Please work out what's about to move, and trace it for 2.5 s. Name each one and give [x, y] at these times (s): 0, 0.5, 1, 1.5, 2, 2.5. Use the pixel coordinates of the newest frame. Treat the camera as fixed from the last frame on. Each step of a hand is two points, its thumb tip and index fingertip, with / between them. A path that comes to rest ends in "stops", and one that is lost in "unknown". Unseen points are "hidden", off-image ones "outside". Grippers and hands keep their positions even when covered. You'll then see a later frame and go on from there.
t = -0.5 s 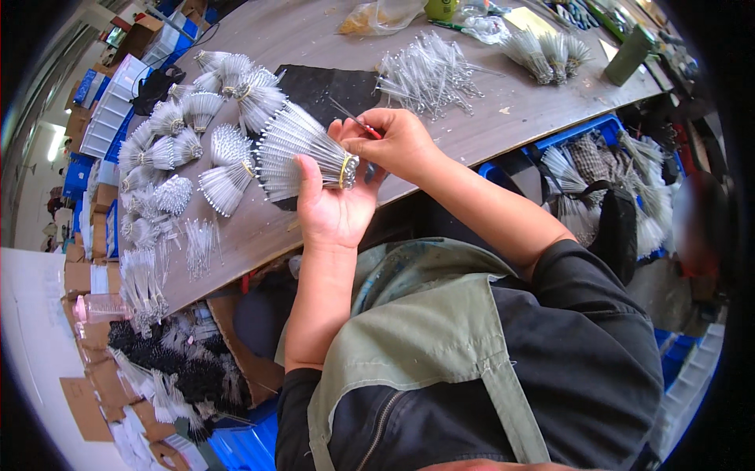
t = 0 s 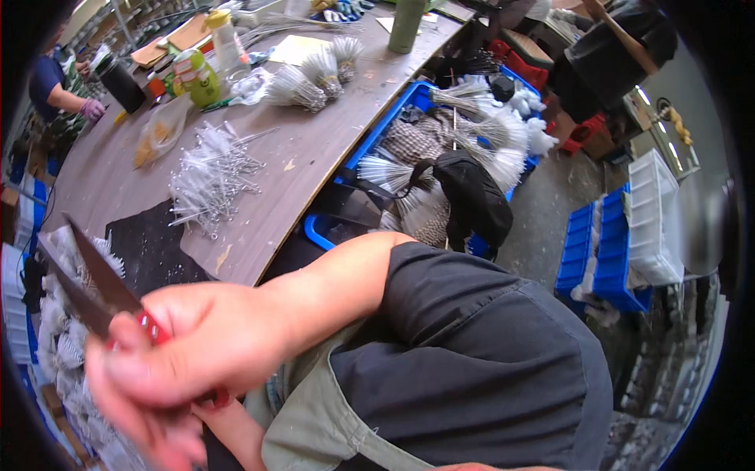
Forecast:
banded bundle of white wire brushes: [138, 341] [136, 351] [136, 357] [149, 362] [148, 366] [144, 366]
red-handled thread snips: [124, 309] [102, 397] [122, 407] [189, 316] [186, 320] [182, 322]
left hand: [135, 389]/[125, 358] [129, 314]/[130, 269] [153, 275]/[181, 228] [145, 378]/[152, 336] [145, 385]/[151, 339] [142, 387]/[149, 340]
right hand: [105, 373]/[144, 435] [95, 448]/outside [104, 447]/outside [194, 347]/[192, 343] [194, 346]/[200, 341] [190, 349]/[193, 341]

